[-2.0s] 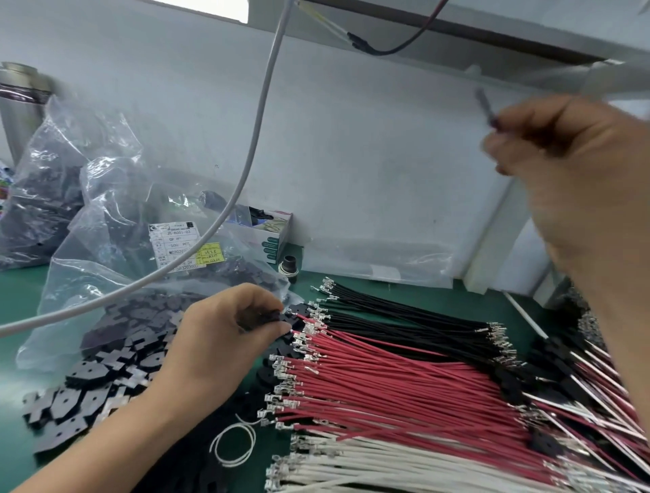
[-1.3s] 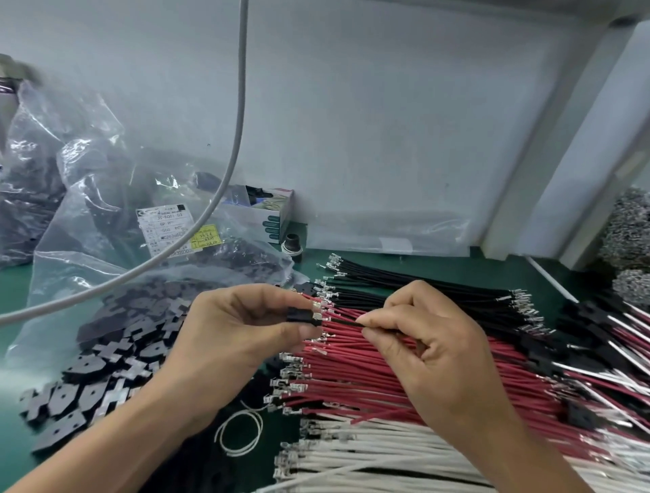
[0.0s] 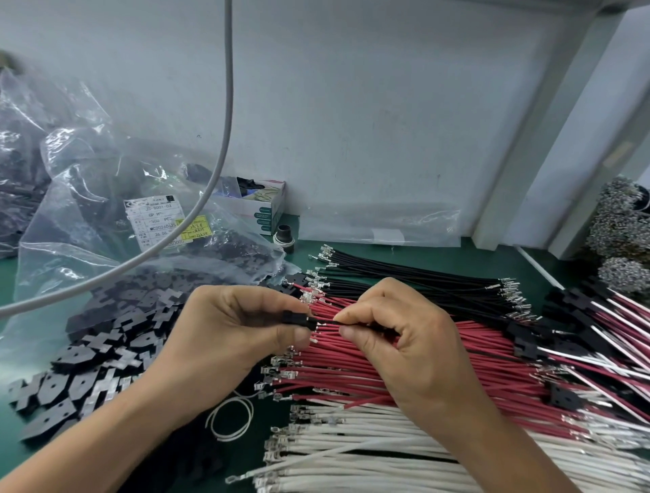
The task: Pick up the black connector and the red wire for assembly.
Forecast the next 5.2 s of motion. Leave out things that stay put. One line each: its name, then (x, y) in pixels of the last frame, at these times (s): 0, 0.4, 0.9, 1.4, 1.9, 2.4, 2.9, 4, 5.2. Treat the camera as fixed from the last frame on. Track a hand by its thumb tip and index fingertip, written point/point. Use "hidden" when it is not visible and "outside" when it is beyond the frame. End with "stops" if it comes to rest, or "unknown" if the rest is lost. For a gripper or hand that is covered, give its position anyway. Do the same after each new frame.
black plastic connector: (296, 319) (295, 326) (299, 316) (293, 311) (302, 304) (304, 310) (308, 309) (305, 319) (303, 316)
black wire: (371, 326) (368, 331) (359, 329) (349, 320) (344, 326) (359, 327) (376, 327) (405, 348) (361, 335)
red wire: hidden hidden (364, 402) (353, 352) (344, 311) (337, 312) (337, 317) (404, 341) (358, 330)
white wire: (361, 445) (361, 445) (361, 445) (361, 445) (361, 445) (361, 445) (361, 445) (286, 464) (367, 326)
left hand: (307, 341)/(311, 311) (313, 343)/(315, 316) (311, 333)/(313, 301) (312, 323)/(309, 302) (297, 313)/(308, 302) (301, 308)/(309, 306) (317, 333)/(320, 300) (320, 334)/(318, 316) (318, 337)/(318, 314)
right hand: (340, 329)/(335, 323) (335, 327)/(337, 331) (356, 384)/(356, 371) (359, 352)/(358, 352) (354, 316)/(346, 313) (350, 315)/(340, 310) (343, 319)/(336, 314) (294, 488)/(294, 490) (374, 326)/(375, 334)

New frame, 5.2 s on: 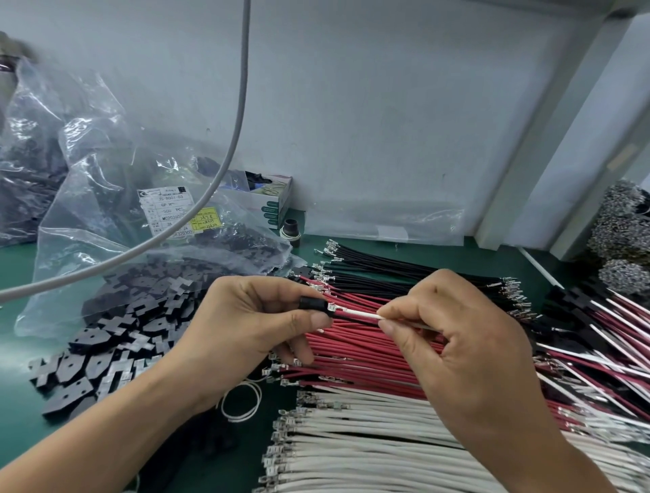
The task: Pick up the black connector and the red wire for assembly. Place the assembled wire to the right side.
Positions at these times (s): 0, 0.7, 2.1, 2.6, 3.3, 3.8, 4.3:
black plastic connector: (313, 304) (315, 314) (295, 265) hidden hidden hidden hidden
black wire: (368, 323) (415, 347) (383, 291) hidden hidden hidden hidden
red wire: (366, 319) (360, 331) (383, 288) hidden hidden hidden hidden
white wire: (374, 316) (362, 326) (388, 285) hidden hidden hidden hidden
black plastic connector: hidden hidden hidden hidden (220, 327) (222, 298) (264, 272)
black wire: hidden hidden hidden hidden hidden (369, 271) (388, 196)
left hand: (327, 324)/(326, 303) (330, 335)/(331, 315) (293, 281)/(299, 259) unknown
right hand: (381, 315)/(382, 323) (369, 335)/(371, 337) (407, 295)/(404, 285) unknown

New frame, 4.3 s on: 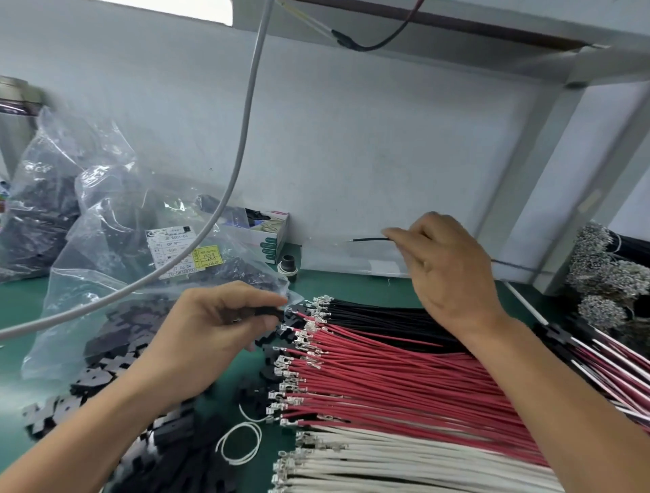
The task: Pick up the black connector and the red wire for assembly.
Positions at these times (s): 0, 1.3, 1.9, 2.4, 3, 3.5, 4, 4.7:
black plastic connector: (266, 312) (310, 350) (313, 361) (319, 364) (296, 328) (308, 333) (308, 334) (319, 343)
black wire: (381, 239) (369, 353) (378, 367) (377, 375) (387, 344) (357, 342) (354, 339) hidden
red wire: hidden hidden hidden hidden (340, 400) (357, 346) (358, 347) (352, 351)
left hand: (272, 325)/(286, 304) (320, 367)/(324, 339) (323, 376)/(331, 354) (329, 378)/(336, 356) (306, 337)/(308, 321) (301, 332)/(309, 328) (308, 326)/(314, 329) (316, 342)/(320, 333)
right hand: (408, 244)/(392, 232) (381, 354)/(373, 347) (356, 368)/(354, 366) (348, 363)/(348, 369) (344, 398)/(349, 403) (364, 354)/(362, 354) (370, 352)/(363, 356) (361, 353)/(358, 357)

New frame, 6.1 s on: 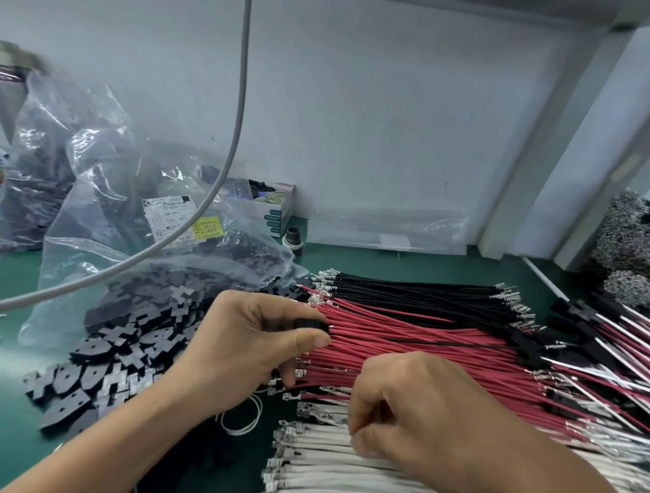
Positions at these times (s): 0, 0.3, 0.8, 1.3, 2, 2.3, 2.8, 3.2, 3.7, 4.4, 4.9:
black plastic connector: (311, 326) (309, 325) (312, 324) (313, 322) (323, 335) (326, 345) (326, 330) (326, 331) (326, 332) (320, 318) outside
black wire: (416, 342) (407, 340) (420, 357) hidden hidden hidden hidden hidden hidden (428, 339) outside
red wire: (416, 336) (407, 336) (369, 340) hidden hidden hidden hidden hidden hidden (380, 327) outside
white wire: hidden (338, 406) (374, 338) (375, 337) (368, 347) (360, 355) (365, 336) (367, 338) (366, 339) (387, 324) outside
left hand: (328, 338)/(329, 317) (325, 340)/(326, 315) (326, 341)/(328, 323) (328, 339)/(328, 323) (339, 365)/(344, 342) (346, 372)/(350, 353) (340, 346)/(337, 329) (338, 336)/(337, 332) (338, 337)/(337, 337) (315, 318)/(310, 334) (276, 313)/(289, 299)
right hand: (340, 433)/(332, 411) (359, 428)/(353, 435) (387, 336)/(379, 349) (389, 328)/(382, 344) (373, 337)/(370, 349) (368, 341)/(366, 357) (379, 322)/(378, 338) (381, 327)/(377, 338) (380, 328)/(376, 339) (399, 323)/(390, 338) outside

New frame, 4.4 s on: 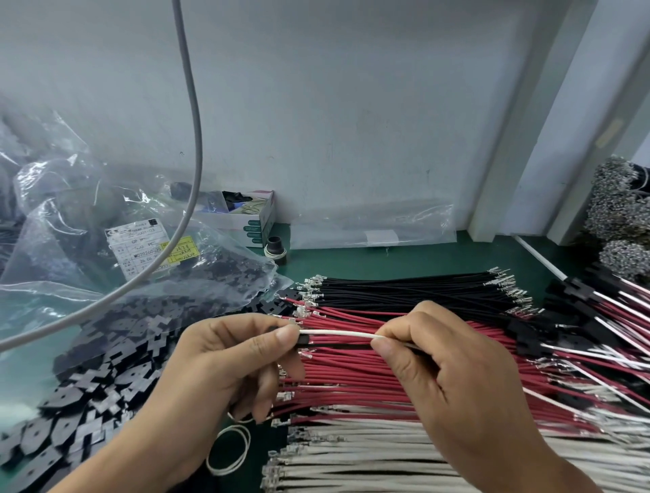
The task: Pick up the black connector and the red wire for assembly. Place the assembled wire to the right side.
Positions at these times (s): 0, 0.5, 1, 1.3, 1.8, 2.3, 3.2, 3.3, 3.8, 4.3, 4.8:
black plastic connector: (299, 338) outside (646, 236) hidden hidden hidden hidden hidden hidden hidden hidden
black wire: (414, 349) outside outside hidden hidden hidden hidden hidden hidden hidden hidden
red wire: (364, 341) outside outside hidden hidden hidden hidden hidden hidden hidden hidden
white wire: (371, 336) (645, 247) outside hidden hidden hidden hidden hidden hidden hidden hidden
black plastic connector: hidden hidden hidden (246, 311) (245, 313) (240, 315) (291, 334) (295, 339) (301, 349) (309, 352) (311, 352)
black wire: hidden hidden hidden hidden hidden (369, 266) (356, 326) (353, 337) (349, 346) (377, 353) (378, 354)
left hand: (290, 342)/(292, 355) (259, 333)/(271, 316) (238, 359)/(257, 328) (243, 355)/(255, 334) (251, 328)/(260, 292) (257, 331)/(262, 289) (297, 355)/(299, 322) (304, 365)/(307, 329) (313, 376)/(316, 338) (318, 382)/(323, 341) (320, 376)/(324, 340)
right hand: (381, 335)/(376, 350) outside/(639, 160) outside outside (358, 287)/(350, 269) (369, 265)/(372, 264) (365, 328)/(348, 306) (365, 335)/(351, 323) (362, 337)/(354, 335) (350, 346)/(345, 346) (346, 336)/(346, 341)

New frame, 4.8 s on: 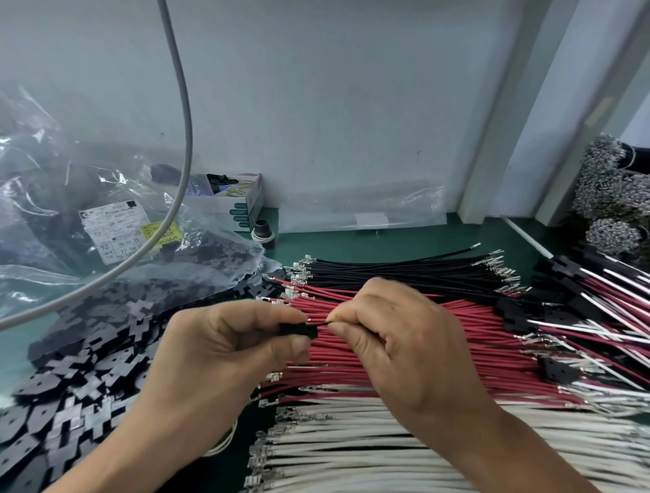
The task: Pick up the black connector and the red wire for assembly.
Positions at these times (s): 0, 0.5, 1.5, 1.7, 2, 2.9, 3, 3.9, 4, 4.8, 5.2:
black plastic connector: (297, 330) (267, 302) (281, 314) (284, 316) (286, 326) (269, 317) (270, 317) (277, 325) (277, 326) stops
black wire: (366, 331) (336, 304) hidden hidden hidden (327, 326) (378, 333) (335, 337) (336, 337) (332, 336) hidden
red wire: hidden (323, 342) (323, 316) (328, 311) (312, 324) (327, 321) (378, 327) (335, 332) (336, 332) (329, 333) hidden
white wire: hidden hidden hidden hidden hidden hidden hidden (332, 380) (336, 380) (334, 329) (331, 326)
left hand: (307, 355)/(310, 318) (275, 316)/(274, 296) (275, 311)/(288, 307) (278, 315)/(290, 309) (287, 315)/(297, 318) (286, 332)/(290, 313) (288, 332)/(291, 313) (293, 343)/(295, 317) (292, 343)/(295, 317) (291, 344)/(296, 319) (295, 344)/(297, 324)
right hand: (333, 314)/(334, 320) (332, 343)/(331, 346) (341, 312)/(330, 311) (347, 307)/(339, 304) (335, 317)/(332, 314) (324, 387)/(341, 385) (315, 446)/(324, 418) (339, 374)/(333, 379) (343, 383)/(332, 375) (342, 326)/(334, 329) (341, 315)/(339, 316)

